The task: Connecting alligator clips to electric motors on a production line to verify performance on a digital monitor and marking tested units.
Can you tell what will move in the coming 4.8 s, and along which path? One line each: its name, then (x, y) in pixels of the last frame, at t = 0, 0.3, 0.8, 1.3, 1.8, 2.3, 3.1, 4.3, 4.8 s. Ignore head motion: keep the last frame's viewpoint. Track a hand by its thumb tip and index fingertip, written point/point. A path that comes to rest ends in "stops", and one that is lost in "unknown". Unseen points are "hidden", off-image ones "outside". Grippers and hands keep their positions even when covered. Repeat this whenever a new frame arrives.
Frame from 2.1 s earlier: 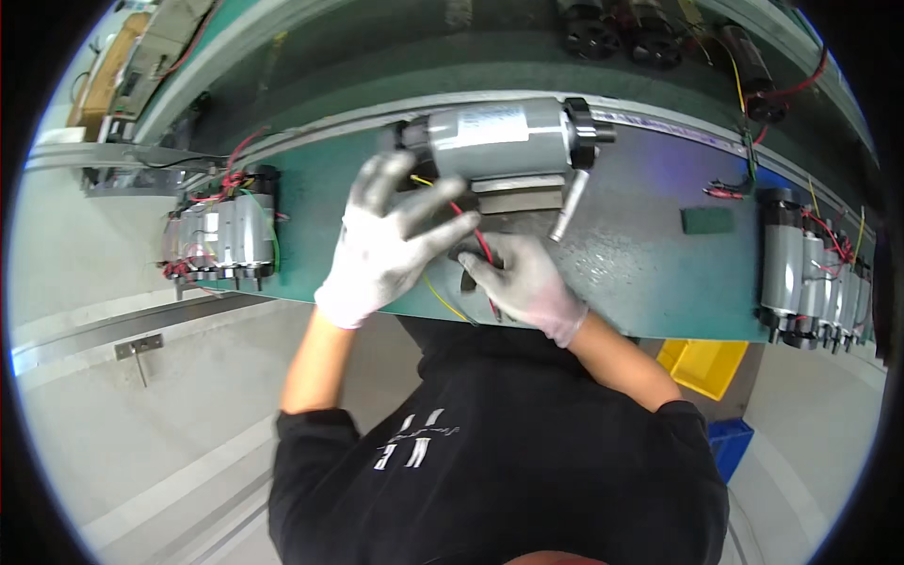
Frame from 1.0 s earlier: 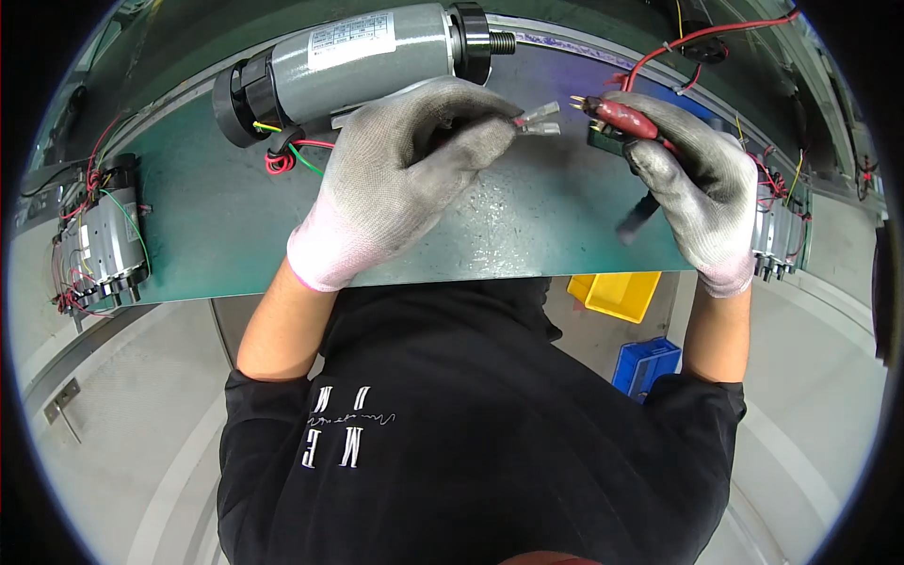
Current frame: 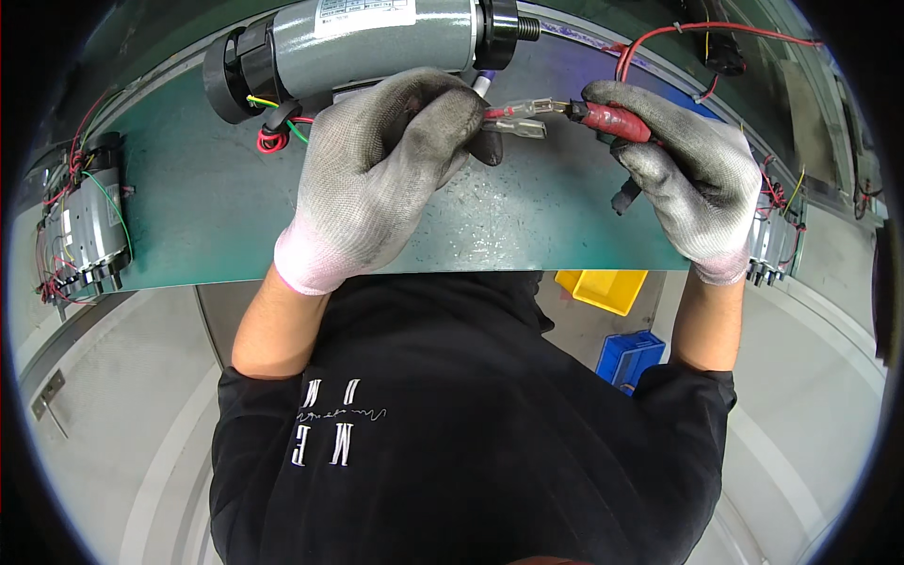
red and black alligator clip test leads: (612, 121) (598, 143) (597, 120) (591, 136) (592, 142) (607, 139) (613, 134) (556, 190) (538, 153)
left hand: (469, 99)/(481, 124) (505, 143)/(497, 136) (499, 141)/(499, 118) (471, 126)/(476, 109) (470, 131)/(481, 121) (476, 129)/(484, 117) (396, 117)/(420, 48) (456, 157)/(462, 136) (486, 54)/outside
right hand: (611, 152)/(601, 85) (604, 173)/(590, 110) (628, 143)/(630, 101) (593, 148)/(620, 129) (595, 159)/(617, 137) (600, 164)/(616, 128) (625, 171)/(601, 115) (598, 211)/(571, 162) (559, 181)/(550, 143)

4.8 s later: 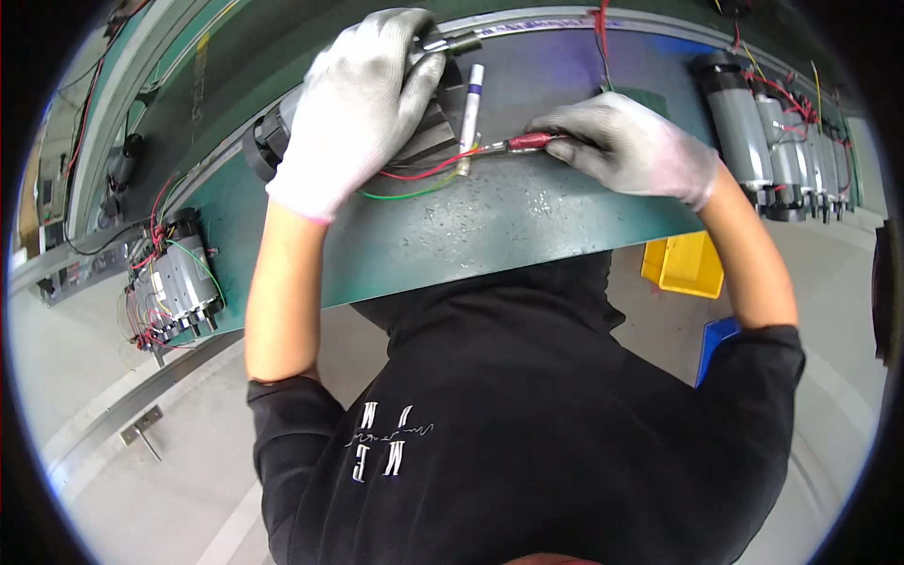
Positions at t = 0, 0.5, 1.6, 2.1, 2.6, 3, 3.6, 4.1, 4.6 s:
grey cylindrical motor with wires: (353, 102) (354, 93) (355, 100) (355, 100) (355, 99) (346, 107) (342, 103) (317, 87) (346, 101)
red and black alligator clip test leads: (531, 143) (536, 173) (536, 173) (536, 173) (536, 173) (536, 173) (536, 173) (555, 150) (570, 114)
left hand: (442, 78)/(409, 13) (388, 31)/(391, 8) (381, 36)/(356, 59) (391, 37)/(359, 68) (387, 36)/(358, 64) (396, 47)/(361, 75) (400, 43)/(366, 69) (441, 138)/(434, 89) (447, 85)/(411, 21)

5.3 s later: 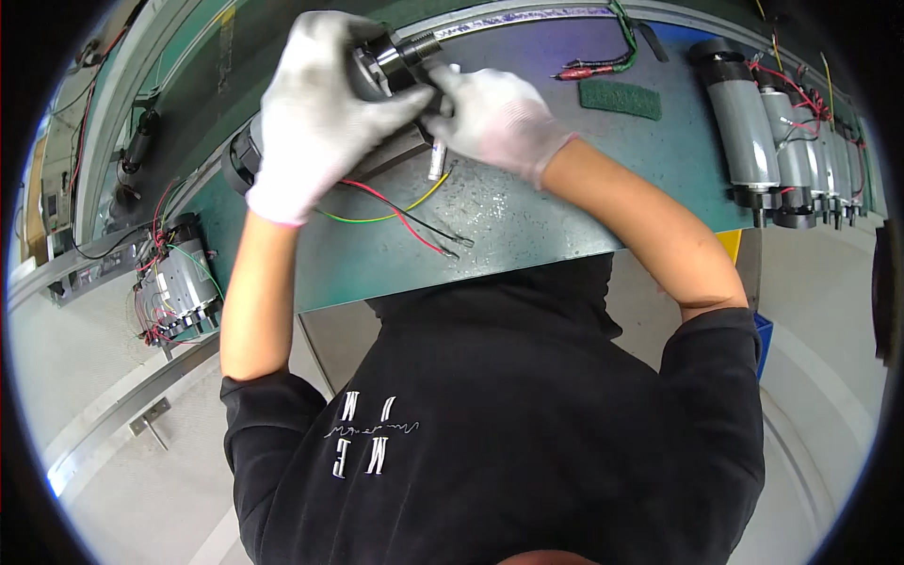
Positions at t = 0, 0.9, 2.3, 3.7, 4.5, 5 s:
grey cylindrical motor with wires: (328, 113) (258, 170) (258, 170) (295, 112) (281, 112) (216, 238)
white marker pen: (439, 145) (152, 176) (147, 239) (538, 193) (530, 196) (542, 175)
small white and purple marker cap: hidden (272, 245) (237, 252) (474, 150) (469, 157) (495, 131)
left hand: (407, 87)/(373, 17) (264, 252)/(266, 239) (253, 276)/(255, 249) (384, 93)/(351, 33) (358, 105)/(319, 56) (150, 241)/(182, 165)
right hand: (438, 113)/(444, 84) (169, 130)/(183, 119) (163, 219)/(173, 166) (498, 178)/(490, 148) (500, 185)/(493, 152) (535, 162)/(528, 131)

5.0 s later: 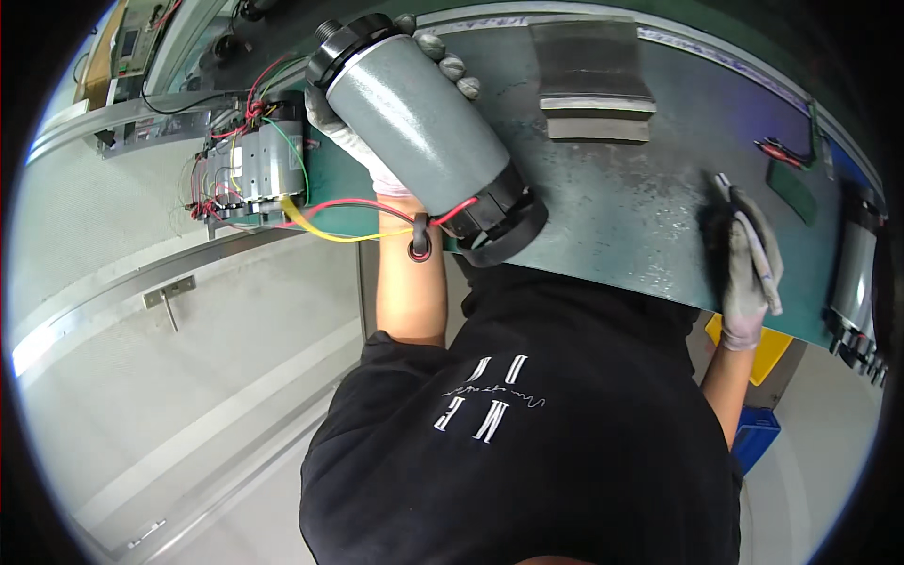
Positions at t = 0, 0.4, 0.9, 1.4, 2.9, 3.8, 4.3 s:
grey cylindrical motor with wires: (421, 130) (426, 113) (574, 47) (624, 45) outside outside outside
grey cylindrical motor with wires: (855, 275) (855, 275) (855, 275) (855, 275) (855, 275) (850, 248) (833, 258)
white marker pen: (753, 247) (752, 253) (750, 251) (753, 255) (709, 209) (654, 157) (654, 157)
small white and purple marker cap: (723, 182) (724, 190) (722, 182) (725, 182) (724, 157) (662, 98) (662, 98)
left hand: (302, 95)/(405, 25) (332, 70)/(417, 35) (644, 99)/(642, 13) (667, 105)/(657, 8) outside unknown
right hand: (737, 225)/(739, 195) (737, 233)/(739, 208) (726, 232)/(729, 200) (728, 233)/(730, 197) (706, 220)/(712, 173) (830, 286)/(862, 285) (829, 314)/(813, 308)

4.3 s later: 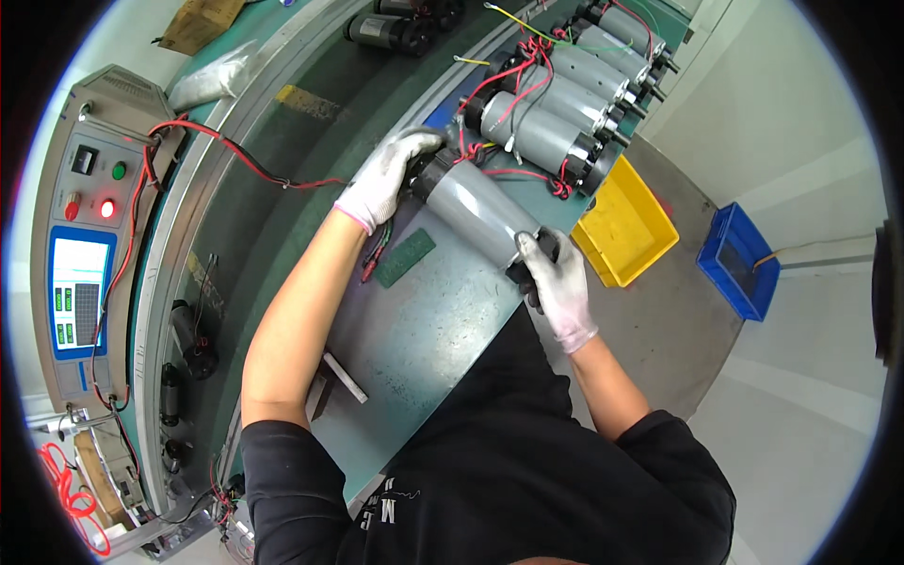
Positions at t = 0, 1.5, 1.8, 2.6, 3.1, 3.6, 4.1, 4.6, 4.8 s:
grey cylindrical motor with wires: (476, 212) (485, 244) (482, 253) (489, 279) (494, 276) (495, 269) (482, 208) stops
grey cylindrical motor with wires: (534, 134) (513, 111) (509, 124) (499, 128) (493, 131) (647, 207) (672, 289) (659, 304) (655, 311)
grey cylindrical motor with wires: (568, 99) (568, 99) (568, 99) (568, 99) (568, 99) (568, 99) (550, 75) (575, 51) (573, 53)
left hand: (420, 141)/(439, 142) (447, 242)/(489, 207) (444, 252)/(482, 217) (460, 257)/(492, 246) (456, 266)/(489, 239) (458, 262)/(489, 234) (538, 83)/(578, 62) (567, 78)/(591, 41) (562, 64)/(570, 38)
right hand: (520, 234)/(525, 242) (506, 135)/(523, 104) (505, 138)/(508, 101) (488, 135)/(479, 103) (484, 142)/(484, 100) (653, 195)/(629, 180) (712, 299)/(650, 250) (698, 308)/(628, 273) (689, 312)/(628, 277)

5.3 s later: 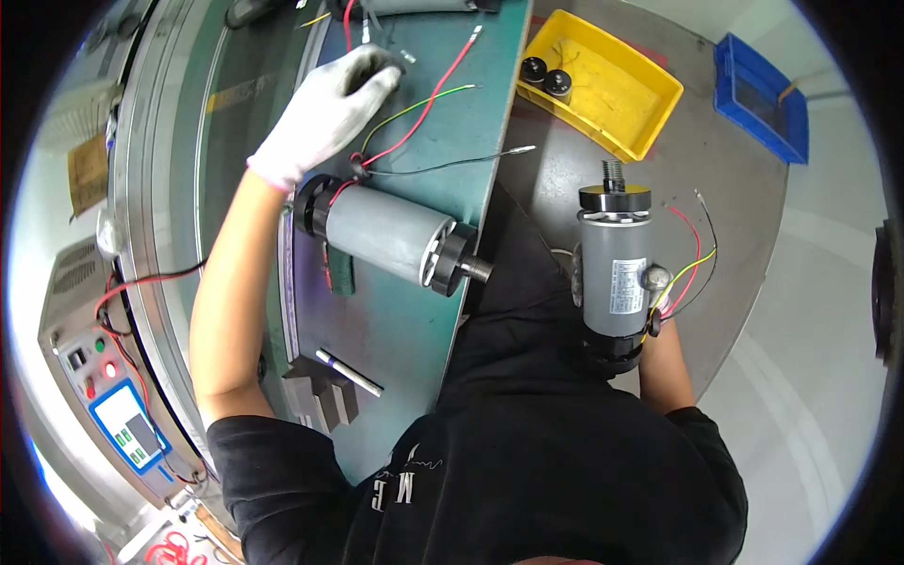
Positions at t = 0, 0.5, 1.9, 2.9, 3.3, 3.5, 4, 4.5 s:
grey cylindrical motor with wires: (387, 234) (394, 249) (374, 330) (302, 386) (297, 416) stops
grey cylindrical motor with wires: (616, 275) (456, 101) (379, 118) stops
left hand: (399, 86)/(391, 71) (418, 206)/(399, 176) (263, 329)/(275, 284) (296, 434)/(286, 420) (296, 461)/(285, 447) (329, 464)/(300, 453) (349, 441)/(335, 438) (309, 432)/(321, 412)
right hand: (651, 279)/(578, 232) (448, 137)/(436, 33) (442, 364)/(442, 277) (285, 370)/(274, 350) (273, 387)/(260, 381) (275, 392)/(307, 410) (336, 253)/(302, 266) (330, 231)/(311, 238)

